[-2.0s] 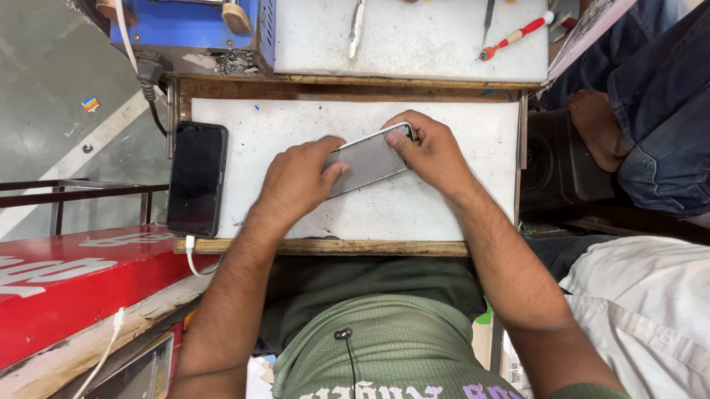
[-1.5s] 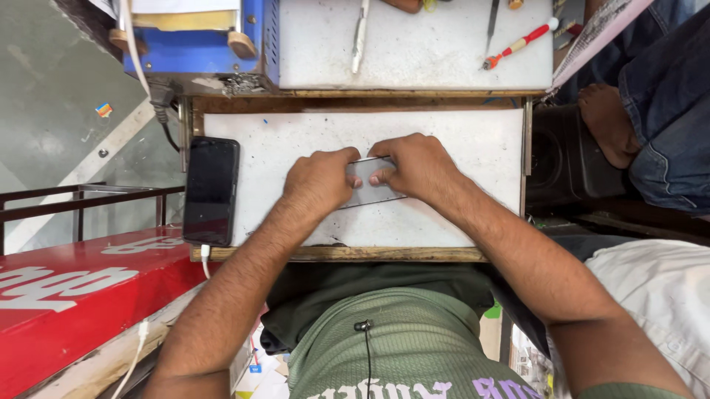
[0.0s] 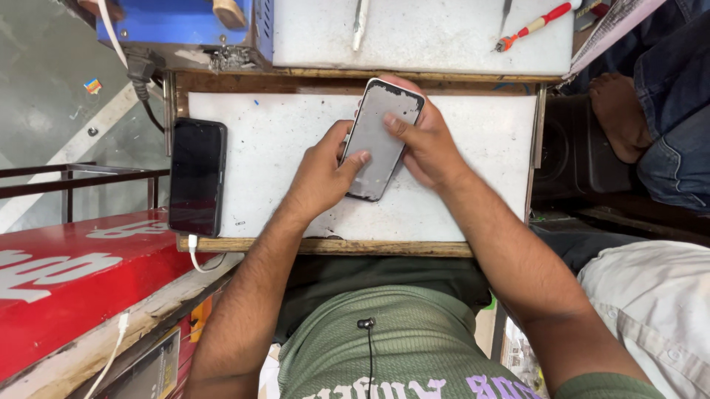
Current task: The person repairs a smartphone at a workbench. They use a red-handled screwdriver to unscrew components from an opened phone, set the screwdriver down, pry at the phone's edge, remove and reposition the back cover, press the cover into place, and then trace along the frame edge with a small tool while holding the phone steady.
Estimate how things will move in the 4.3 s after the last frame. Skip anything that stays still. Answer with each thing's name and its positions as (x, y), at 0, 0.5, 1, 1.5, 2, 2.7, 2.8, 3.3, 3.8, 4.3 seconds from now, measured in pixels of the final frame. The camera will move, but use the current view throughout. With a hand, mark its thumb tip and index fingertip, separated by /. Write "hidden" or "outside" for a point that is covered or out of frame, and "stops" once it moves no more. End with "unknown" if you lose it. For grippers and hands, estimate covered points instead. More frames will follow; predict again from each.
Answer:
white smartphone with exposed grey front: (380, 140) (358, 149) (353, 145) (361, 136) (409, 136) (418, 135) (419, 136) (407, 118) (411, 120) (407, 113)
left hand: (366, 151)/(360, 124) (352, 156)/(345, 134) (335, 156)/(326, 133) (328, 146)/(320, 135) (391, 176)/(375, 141) (411, 184)/(406, 142) (412, 185)/(408, 143) (431, 182)/(400, 120) (449, 164)/(406, 114) (416, 169)/(411, 131)
right hand: (386, 119)/(382, 89) (368, 145)/(368, 119) (372, 134)/(372, 109) (379, 130)/(377, 104) (484, 74)/(422, 57) (450, 69)/(414, 87) (450, 69)/(415, 88) (415, 85)/(397, 102) (401, 99)/(383, 106) (412, 88)/(379, 84)

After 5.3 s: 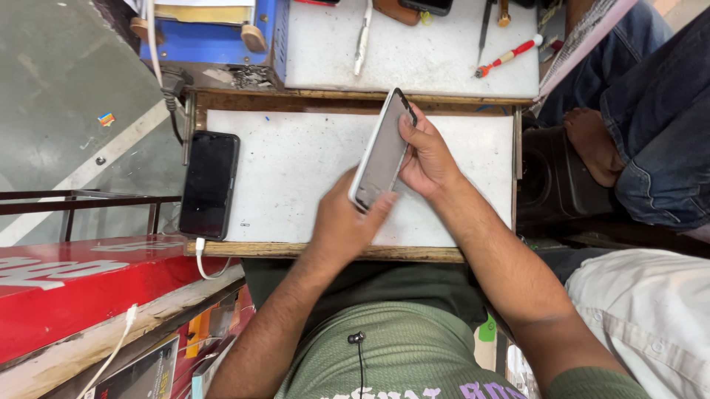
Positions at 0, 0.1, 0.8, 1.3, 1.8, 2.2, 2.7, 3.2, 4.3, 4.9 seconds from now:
white smartphone with exposed grey front: (383, 151) (389, 151) (398, 146) (396, 146) (338, 161) (322, 169) (335, 160) (351, 157) (344, 144) (338, 156)
left hand: (389, 192)/(369, 151) (402, 193)/(382, 150) (427, 180)/(383, 147) (405, 188)/(381, 145) (341, 176)/(337, 154) (355, 160)/(352, 153) (343, 162)/(340, 147) (355, 158)/(345, 130) (335, 154)/(320, 134) (324, 168)/(317, 136)
right hand: (402, 118)/(393, 104) (403, 118)/(393, 113) (383, 127)/(370, 135) (386, 126)/(369, 121) (362, 159)/(361, 147) (368, 156)/(362, 147) (360, 153)/(359, 141) (358, 148)/(357, 144) (354, 132)/(355, 125) (354, 139)/(351, 132)

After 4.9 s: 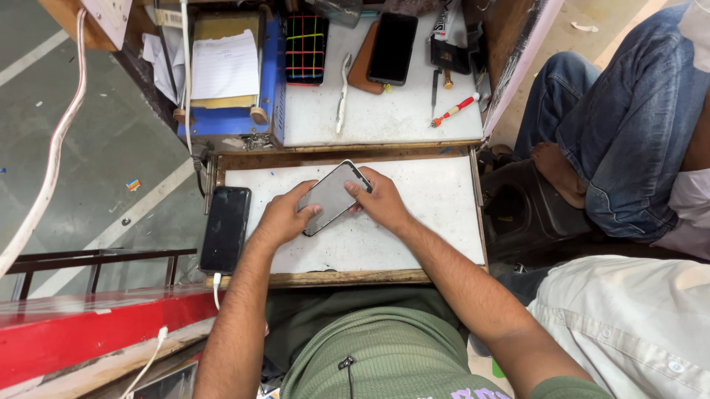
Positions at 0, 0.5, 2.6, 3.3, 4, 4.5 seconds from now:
white smartphone with exposed grey front: (334, 197) (334, 198) (373, 234) (372, 229) stops
left hand: (322, 209)/(315, 183) (320, 211)/(311, 190) (364, 234)/(355, 220) (363, 231)/(350, 225) (360, 201)/(348, 180) (249, 81)/(246, 80)
right hand: (345, 181)/(343, 176) (350, 189)/(350, 170) (570, 378)/(557, 398) (388, 226)/(389, 212) stops

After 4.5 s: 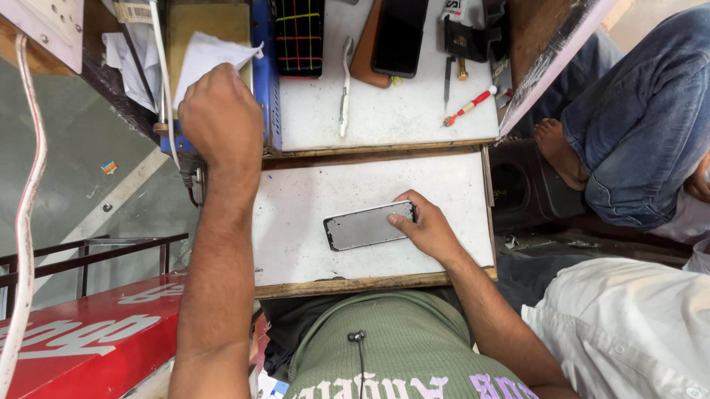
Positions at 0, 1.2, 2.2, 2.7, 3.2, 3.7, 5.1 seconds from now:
white smartphone with exposed grey front: (371, 226) (370, 227) (367, 213) (373, 210) (372, 207) (373, 210) (370, 200)
sheet of white lined paper: (209, 60) (138, 52) (132, 84) stops
left hand: (235, 72)/(230, 70) (138, 76)/(129, 57) (358, 216)/(344, 208) (364, 219)/(351, 202) (364, 221)/(351, 202) (363, 217)/(355, 199) (352, 209)/(344, 198)
right hand: (389, 218)/(392, 210) (389, 220)/(393, 214) (382, 207)/(392, 195) (390, 211)/(391, 183) (386, 199)/(384, 184) (387, 197)/(381, 188) (387, 200)/(396, 199)

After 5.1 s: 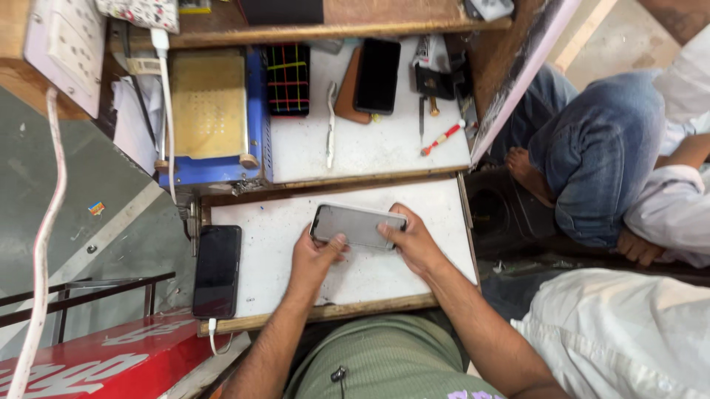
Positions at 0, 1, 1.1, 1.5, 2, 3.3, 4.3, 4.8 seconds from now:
white smartphone with exposed grey front: (358, 227) (366, 236) (364, 239) (364, 233) (374, 238) (375, 243) (375, 229) (371, 230)
left hand: (341, 236)/(333, 227) (363, 236)/(350, 216) (360, 239)/(350, 224) (365, 242)/(350, 221) (377, 288)/(365, 236) (401, 266)/(366, 233) (355, 256)/(364, 245) (344, 255)/(355, 242)
right hand: (374, 227)/(384, 226) (371, 242)/(373, 225) (370, 236)/(372, 216) (367, 226)/(372, 221) (389, 217)/(379, 209) (368, 229)/(356, 237) (409, 191)/(389, 200) (410, 196)/(389, 205)

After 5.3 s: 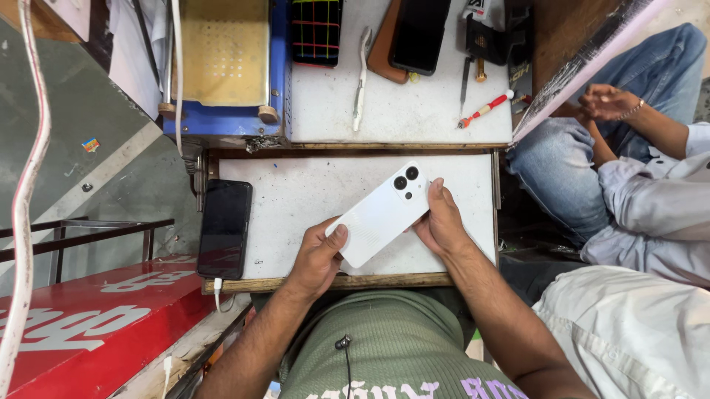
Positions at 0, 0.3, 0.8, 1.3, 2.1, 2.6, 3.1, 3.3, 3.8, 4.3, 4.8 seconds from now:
white smartphone with exposed grey front: (379, 214) (377, 207) (378, 212) (368, 216) (367, 209) (365, 192) (367, 191) (367, 187) (379, 201) (382, 196) (387, 202)
left hand: (341, 226)/(364, 222) (333, 220)/(358, 212) (336, 221)/(361, 211) (352, 245)/(336, 199) (350, 221)/(346, 204) (353, 196)/(336, 192) (343, 195)/(333, 178) (344, 187)/(333, 172) (363, 223)/(354, 186) (356, 223)/(358, 203) (362, 233)/(366, 208)
right hand: (439, 177)/(403, 189) (442, 193)/(404, 187) (436, 186)/(406, 187) (389, 214)/(398, 198) (397, 217)/(396, 194) (395, 185)/(390, 176) (386, 191)/(389, 170) (387, 186)/(392, 167) (405, 172)/(396, 159) (414, 183)/(412, 172) (414, 186)/(414, 173)

